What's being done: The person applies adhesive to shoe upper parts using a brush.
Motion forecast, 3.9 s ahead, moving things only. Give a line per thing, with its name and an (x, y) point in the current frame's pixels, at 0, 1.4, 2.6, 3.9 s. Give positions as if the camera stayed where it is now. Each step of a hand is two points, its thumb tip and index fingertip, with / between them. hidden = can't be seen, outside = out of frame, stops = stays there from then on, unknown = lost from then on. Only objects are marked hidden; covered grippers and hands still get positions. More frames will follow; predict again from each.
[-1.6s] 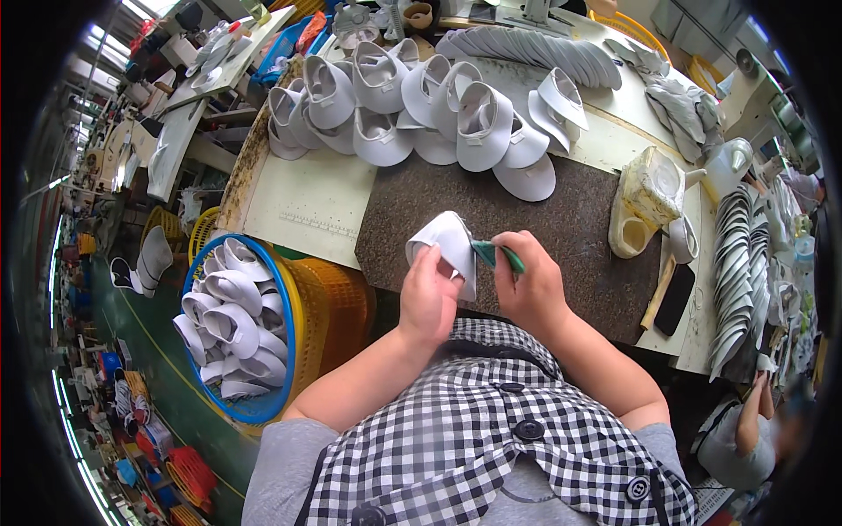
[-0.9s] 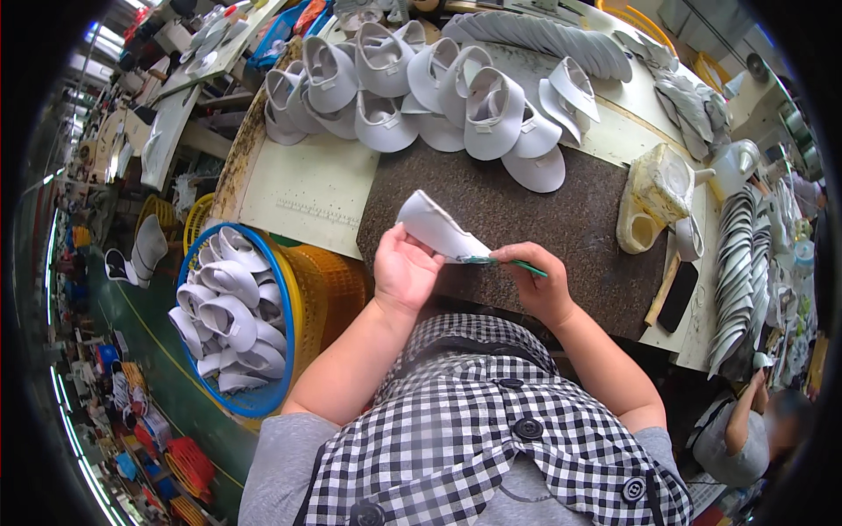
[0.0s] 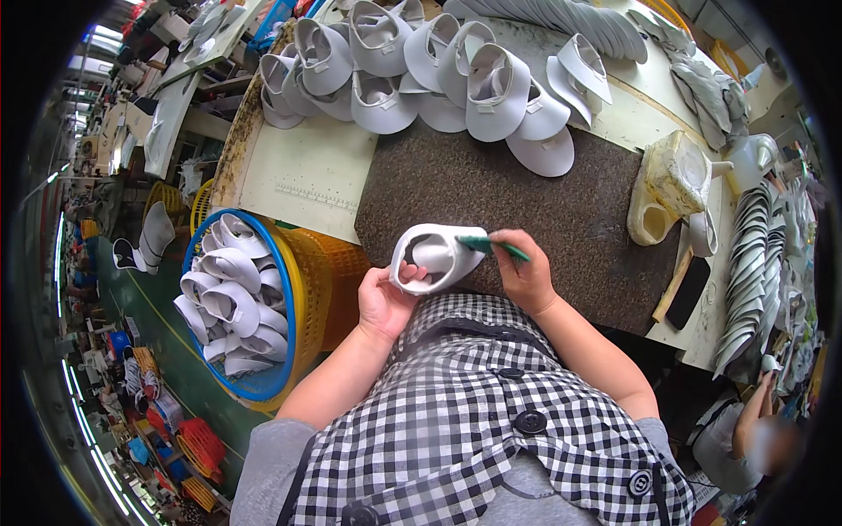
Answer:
green adhesive brush: (492, 246) (474, 268) (388, 253) (536, 357)
white shoe upper: (438, 258) (455, 265) (226, 355) (207, 325)
white shoe upper: (383, 104) (383, 104) (383, 104) (404, 215)
left hand: (387, 267)/(402, 261) (431, 277)/(450, 249) (215, 367)/(207, 340) (397, 196)/(410, 201)
right hand: (498, 248)/(496, 238) (488, 273)/(476, 260) (395, 250)/(390, 238) (548, 336)/(544, 335)

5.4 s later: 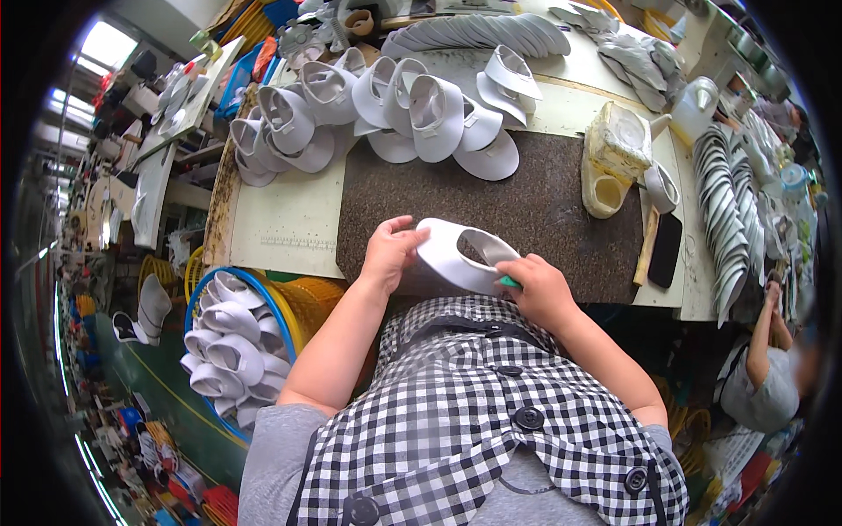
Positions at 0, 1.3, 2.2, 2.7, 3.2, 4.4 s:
green adhesive brush: (508, 280) (635, 213) (487, 228) (464, 225) (449, 237) (442, 234)
white shoe upper: (464, 255) (429, 258) (427, 234) (432, 209) (418, 236) (426, 249)
left hand: (421, 225)/(412, 225) (420, 236)/(406, 214) (409, 212)/(408, 201) (422, 204)/(422, 189) (410, 274)/(405, 265) (419, 267)/(426, 266)
right hand: (507, 289)/(501, 270) (638, 210)/(640, 201) (491, 224)/(491, 213) (466, 222)/(465, 211) (455, 230)/(457, 220) (443, 233)/(439, 226)

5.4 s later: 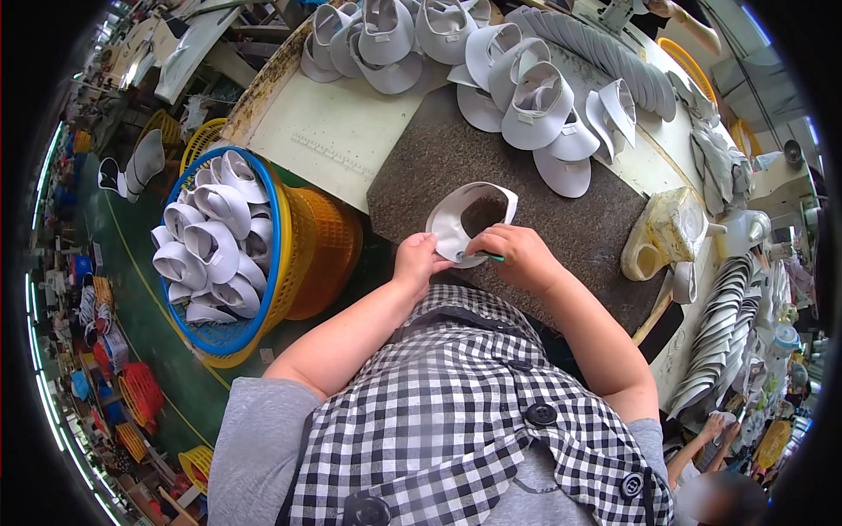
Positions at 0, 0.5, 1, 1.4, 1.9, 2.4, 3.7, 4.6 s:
green adhesive brush: (488, 255) (508, 241) (662, 276) (652, 299) (556, 257) (530, 255) (578, 274) (537, 254)
white shoe upper: (470, 221) (470, 222) (472, 219) (508, 222) (509, 232) (462, 208) (503, 236) (487, 257)
left hand: (432, 232)/(445, 236) (432, 230)/(445, 233) (501, 196)/(503, 200) (518, 204)/(526, 207) (497, 206)/(516, 201) (430, 178)/(451, 172) (480, 235)/(500, 228) (452, 245)/(476, 226)
right hand: (492, 261)/(473, 250) (519, 252)/(515, 240) (666, 275)/(672, 271) (660, 291)/(661, 287) (562, 249)/(567, 238) (526, 262)/(526, 252) (567, 278)/(579, 271) (539, 259)/(542, 250)

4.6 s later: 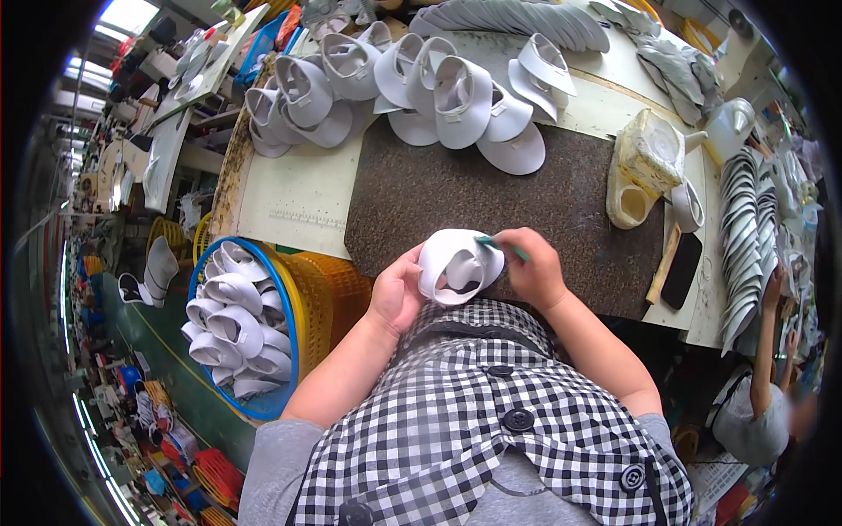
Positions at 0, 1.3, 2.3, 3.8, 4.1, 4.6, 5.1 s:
green adhesive brush: (504, 246) (497, 236) (477, 227) (450, 252) (383, 273) (399, 269) (534, 360)
white shoe upper: (459, 266) (446, 253) (448, 252) (249, 359) (222, 397) hidden hidden
left hand: (420, 267)/(441, 240) (398, 245)/(414, 249) (409, 245)/(417, 252) (280, 365)/(249, 336) (233, 398)/(215, 379) (202, 285)/(192, 269) (325, 97)/(316, 83)
right hand: (509, 249)/(506, 241) (497, 240)/(493, 231) (483, 230)/(477, 220) (455, 249)/(452, 240) (387, 270)/(383, 262) (403, 269)/(405, 252) (539, 361)/(544, 353)

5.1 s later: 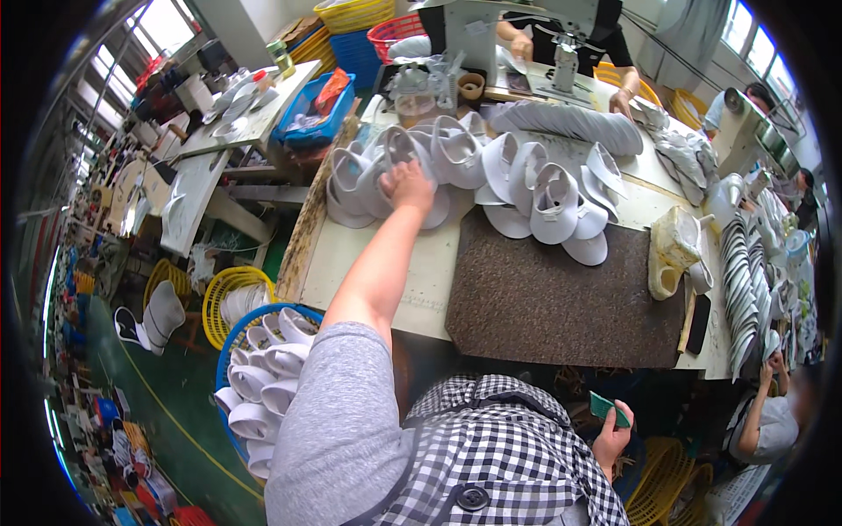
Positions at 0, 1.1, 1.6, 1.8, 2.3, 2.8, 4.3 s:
green adhesive brush: (609, 409) (602, 334) (629, 345) (634, 353) (608, 358) (668, 332) (568, 305)
white shoe upper: (401, 160) (577, 304) (601, 319) (593, 337) (586, 326) (522, 317) (537, 299)
left hand: (425, 176)/(417, 161) (565, 332)/(559, 311) (570, 325)/(559, 304) (564, 309)/(555, 290) (573, 292)/(581, 309) (515, 290)/(511, 297) (525, 284)/(518, 278)
right hand: (614, 409)/(616, 402) (590, 313)/(583, 314) (617, 342)/(611, 326) (626, 349)/(615, 335) (598, 370)/(598, 353) (686, 310)/(670, 311) (572, 300)/(572, 291)

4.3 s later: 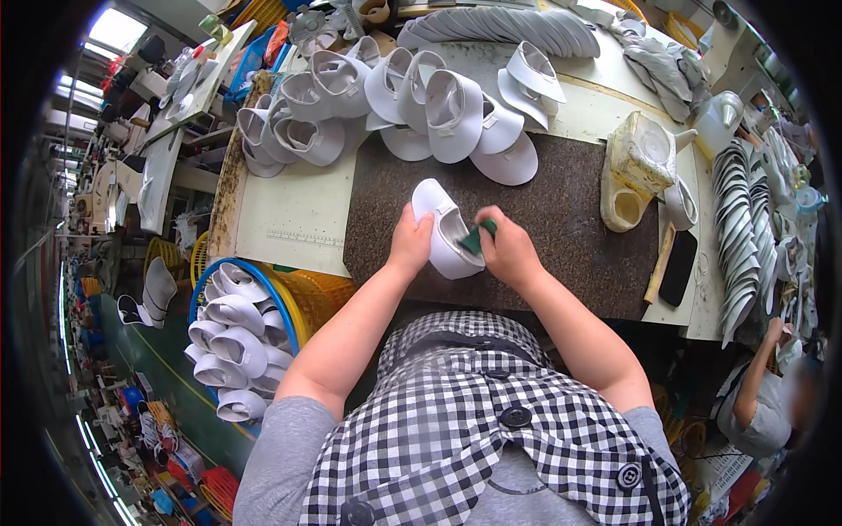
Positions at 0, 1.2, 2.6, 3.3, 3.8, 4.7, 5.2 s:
green adhesive brush: (476, 237) (510, 252) (448, 238) (484, 262) (587, 219) (594, 223) (508, 227)
white shoe upper: (445, 230) (463, 235) (455, 249) (461, 259) (457, 247) (490, 243) (476, 243)
left hand: (428, 213)/(425, 207) (433, 266)/(431, 259) (429, 264)/(440, 267) (432, 269)/(438, 269) (420, 272)/(421, 266) (481, 227)/(494, 215) (448, 224)/(467, 213)
right hand: (482, 231)/(482, 219) (511, 244)/(513, 235) (452, 238)/(449, 228) (497, 260)/(478, 257) (602, 220)/(600, 207) (603, 217)/(605, 208) (517, 228)/(515, 217)

